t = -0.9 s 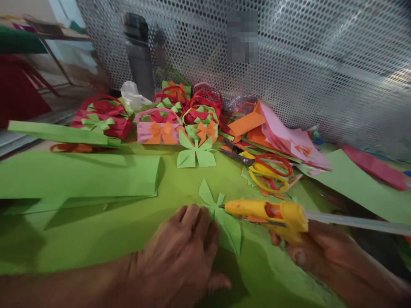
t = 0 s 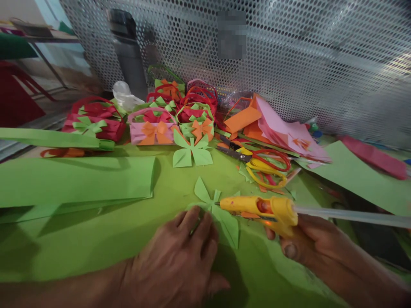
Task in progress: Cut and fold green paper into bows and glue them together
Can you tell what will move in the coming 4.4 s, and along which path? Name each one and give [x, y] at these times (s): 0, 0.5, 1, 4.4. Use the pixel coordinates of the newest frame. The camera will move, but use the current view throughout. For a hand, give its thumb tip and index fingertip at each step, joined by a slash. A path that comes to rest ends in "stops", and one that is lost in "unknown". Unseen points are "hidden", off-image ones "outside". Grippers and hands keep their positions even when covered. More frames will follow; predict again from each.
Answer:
yellow hot glue gun: [270, 211] [266, 212] hidden [264, 217]
left hand: [231, 282]/[213, 236] [230, 279]/[212, 244] [226, 277]/[213, 245] [219, 265]/[211, 243]
right hand: [279, 246]/[269, 234] [272, 245]/[255, 219] unknown

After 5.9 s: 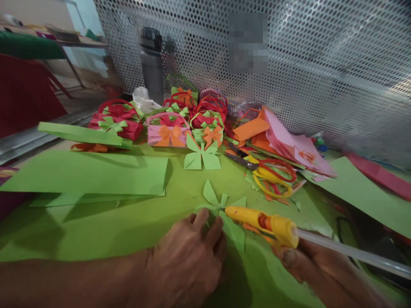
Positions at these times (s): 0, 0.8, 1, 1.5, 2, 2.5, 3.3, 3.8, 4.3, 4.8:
yellow hot glue gun: hidden [273, 230] [270, 223] [272, 223] [272, 222] [271, 225] [272, 222] [275, 225] [276, 229] [287, 218]
left hand: [223, 266]/[219, 243] [220, 263]/[219, 241] [221, 264]/[218, 244] [220, 265]/[219, 242] [221, 262]/[218, 242] [221, 265]/[219, 243] [221, 263]/[218, 241] [220, 264]/[219, 242] [220, 265]/[218, 242] [232, 271]/[218, 238]

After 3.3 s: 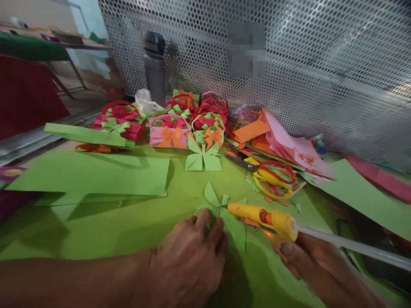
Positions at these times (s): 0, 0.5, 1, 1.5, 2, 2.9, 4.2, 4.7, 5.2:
yellow hot glue gun: [273, 222] [275, 225] [276, 229] [291, 219] [323, 187] [306, 216] stops
left hand: [222, 264]/[219, 242] [221, 264]/[219, 243] [221, 266]/[219, 243] [233, 271]/[219, 239] [230, 269]/[219, 240] [233, 271]/[221, 236] [233, 269]/[220, 239] [234, 268]/[218, 239] [237, 269]/[219, 243]
right hand: [276, 242]/[273, 248] [279, 245]/[272, 244] [278, 249]/[272, 242] [284, 234]/[270, 224] [326, 205]/[320, 174] [255, 195]/[248, 192] [246, 205]/[247, 206] [234, 196]/[235, 189] [240, 205]/[229, 213]

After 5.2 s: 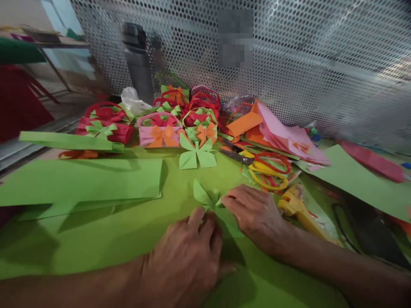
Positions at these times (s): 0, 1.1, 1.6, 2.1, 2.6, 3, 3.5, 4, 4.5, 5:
left hand: [235, 263]/[217, 239] [214, 239]/[207, 235] [214, 234]/[210, 227] [213, 210]/[214, 215] [203, 199]/[214, 206] [203, 199]/[218, 202] [207, 196]/[220, 200] [207, 198]/[219, 200] [204, 198]/[219, 199] [203, 200]/[218, 201]
right hand: [235, 200]/[225, 209] [228, 205]/[224, 205] [228, 207]/[228, 212] [227, 205]/[227, 211] [229, 204]/[226, 208] [238, 202]/[228, 204] [252, 227]/[247, 224] [248, 215]/[237, 209] [235, 209]/[235, 217] [229, 209]/[232, 216]

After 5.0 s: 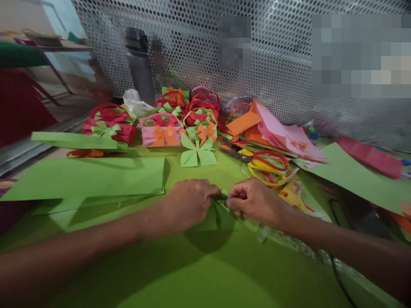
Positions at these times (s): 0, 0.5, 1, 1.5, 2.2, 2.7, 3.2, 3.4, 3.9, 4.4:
left hand: [204, 195]/[219, 197] [203, 196]/[218, 198] [201, 198]/[219, 200] [205, 203]/[215, 204] [205, 203]/[215, 203] [204, 229]/[203, 233] [216, 222]/[211, 220] [216, 220]/[214, 216] [215, 211]/[219, 205] [198, 198]/[185, 212]
right hand: [229, 204]/[232, 211] [229, 201]/[230, 207] [228, 199]/[231, 207] [228, 198]/[231, 204] [226, 197]/[222, 200] stops

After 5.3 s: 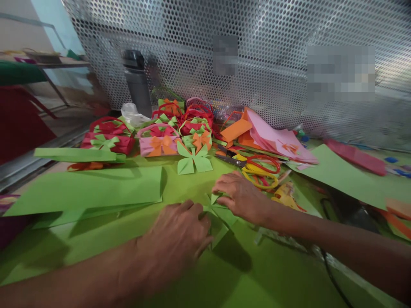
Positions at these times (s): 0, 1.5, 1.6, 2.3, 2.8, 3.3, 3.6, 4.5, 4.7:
green paper bow: [215, 213] [215, 215] [215, 216] [215, 216] [215, 212] [216, 214] [205, 208] [208, 212] [214, 218]
left hand: [207, 234]/[199, 235] [201, 234]/[200, 236] [201, 234]/[200, 237] [201, 235]/[201, 238] [199, 235]/[199, 239] [203, 239]/[203, 241] [230, 281]/[226, 278] unknown
right hand: [218, 201]/[215, 198] [217, 199]/[218, 206] [217, 200]/[218, 205] [217, 200]/[215, 203] [227, 191]/[225, 186] [243, 221]/[237, 221] [223, 192]/[225, 192] [227, 222]/[229, 228] [234, 210]/[235, 217]

